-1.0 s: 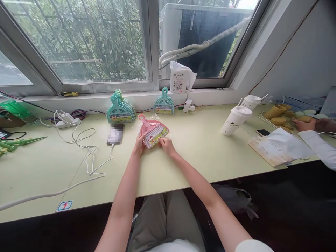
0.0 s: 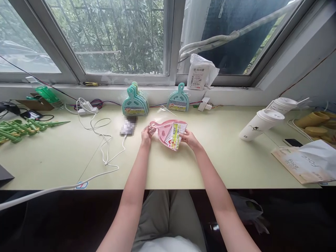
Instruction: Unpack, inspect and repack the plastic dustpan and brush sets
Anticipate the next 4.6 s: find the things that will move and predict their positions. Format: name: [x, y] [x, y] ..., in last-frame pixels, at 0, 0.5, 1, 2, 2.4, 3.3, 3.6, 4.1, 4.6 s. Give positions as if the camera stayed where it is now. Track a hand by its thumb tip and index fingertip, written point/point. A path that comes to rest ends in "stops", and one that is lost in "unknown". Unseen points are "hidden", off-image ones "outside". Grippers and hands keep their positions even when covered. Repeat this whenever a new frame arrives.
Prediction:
pink plastic dustpan: [169, 133] [188, 124] [182, 125] [170, 128] [179, 132] [183, 132] [174, 131] [175, 135] [176, 136]
pink brush with white bristles: [170, 134] [188, 124] [181, 125] [170, 130] [177, 134] [183, 132] [197, 132] [198, 138] [192, 135]
clear plastic bag: [163, 122] [154, 119] [151, 119] [146, 125] stops
colorful paper label: [175, 137] [191, 129] [185, 130] [209, 133] stops
left hand: [147, 125]/[149, 123] [146, 126]/[149, 125] [154, 125]/[150, 120] [163, 127]/[163, 126] [174, 132]/[175, 127] [175, 132]/[176, 125] [166, 130]/[165, 127] [164, 128]/[165, 127] [169, 133]/[167, 135]
right hand: [179, 134]/[179, 129] [193, 131]/[195, 127] [187, 131]/[189, 127] [194, 127]/[190, 133] [182, 130]/[181, 128] [190, 128]/[188, 130] [202, 126]/[201, 129] [199, 131]/[201, 130] [190, 130]/[193, 125]

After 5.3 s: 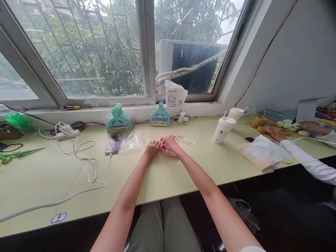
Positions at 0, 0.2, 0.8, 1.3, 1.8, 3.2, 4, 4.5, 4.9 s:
pink plastic dustpan: [168, 148] [167, 148] [168, 153] [161, 142] hidden [156, 135] [157, 135] [157, 140] [161, 142]
pink brush with white bristles: [169, 148] [168, 148] [169, 154] [160, 144] hidden [156, 136] [158, 136] [158, 140] [161, 142]
colorful paper label: [187, 141] [187, 141] [187, 141] [192, 143] [174, 140] [163, 140] [162, 139] [162, 143] [165, 143]
left hand: [158, 147]/[162, 146] [158, 148]/[161, 148] [156, 147]/[158, 140] [155, 140]/[156, 138] unknown
right hand: [165, 143]/[162, 142] [164, 144]/[162, 141] [163, 147]/[163, 141] [177, 136]/[178, 135] [174, 140]/[175, 137] [157, 141]/[161, 137] [162, 140]/[162, 139] [162, 142]/[163, 140] [166, 144]/[166, 142]

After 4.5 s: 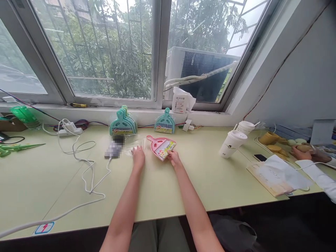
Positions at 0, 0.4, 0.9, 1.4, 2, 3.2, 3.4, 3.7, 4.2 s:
clear plastic bag: [134, 146] [137, 146] [136, 137] [144, 141] [147, 135] [156, 138] [156, 139] [158, 141] [162, 141]
left hand: [145, 149]/[143, 144] [145, 150]/[149, 146] [141, 148]/[144, 140] [148, 146]/[151, 143] [138, 143]/[138, 141] [154, 147]/[156, 142] [155, 148]/[158, 144] [157, 149]/[161, 147] [163, 150]/[160, 142]

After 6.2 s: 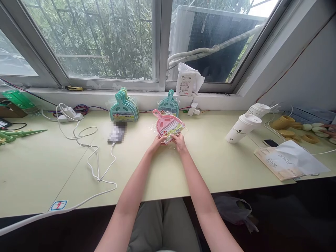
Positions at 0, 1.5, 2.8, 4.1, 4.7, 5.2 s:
pink plastic dustpan: [168, 125] [169, 126] [169, 126] [161, 128] [161, 129] [164, 130]
pink brush with white bristles: [169, 127] [170, 128] [169, 128] [161, 129] [162, 130] [164, 131]
clear plastic bag: [167, 127] [169, 128] [169, 129] [161, 130] [162, 131] [163, 132]
colorful paper label: [173, 132] [173, 133] [173, 133] [163, 134] [163, 136] [164, 138]
left hand: [168, 137]/[168, 131] [168, 137]/[169, 133] [167, 136]/[168, 133] [153, 134]/[156, 131] [153, 135]/[156, 134] [158, 136]/[161, 134]

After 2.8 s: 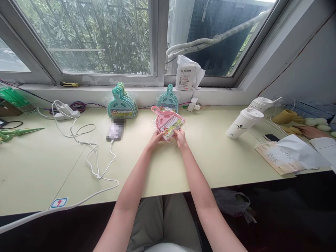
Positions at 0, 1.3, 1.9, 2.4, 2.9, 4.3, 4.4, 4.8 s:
pink plastic dustpan: [168, 122] [160, 124] [160, 126] [163, 126] [163, 127] [163, 122] stops
pink brush with white bristles: [169, 124] [160, 125] [161, 126] [163, 127] [164, 127] [163, 124] stops
clear plastic bag: [168, 125] [160, 126] [161, 127] [162, 128] [163, 129] [163, 125] stops
colorful paper label: [172, 129] [162, 130] [162, 132] [163, 134] [164, 134] [163, 131] stops
left hand: [166, 132]/[167, 130] [152, 131]/[155, 128] [152, 131]/[155, 131] [157, 133]/[160, 130] [155, 127]/[160, 127] [155, 129]/[153, 132] stops

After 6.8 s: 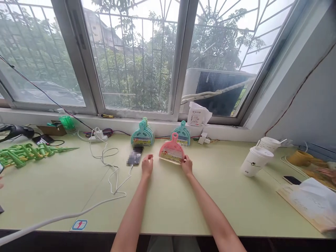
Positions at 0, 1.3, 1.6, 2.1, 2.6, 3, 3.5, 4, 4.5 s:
pink plastic dustpan: [172, 150] [149, 137] [154, 141] [144, 139] [140, 139] stops
pink brush with white bristles: [172, 152] [149, 137] [154, 142] [144, 140] [140, 140] stops
clear plastic bag: [172, 153] [149, 138] [154, 142] [144, 140] [141, 140] stops
colorful paper label: [171, 157] [148, 143] [153, 147] [144, 145] [140, 144] stops
right hand: [180, 158]/[182, 160] [158, 143]/[159, 143] [162, 146]/[163, 146] [152, 145]/[153, 145] [150, 144]/[151, 142] [150, 144]/[152, 143] [153, 141]/[156, 139] [187, 141]/[191, 140] [191, 142]/[191, 142]

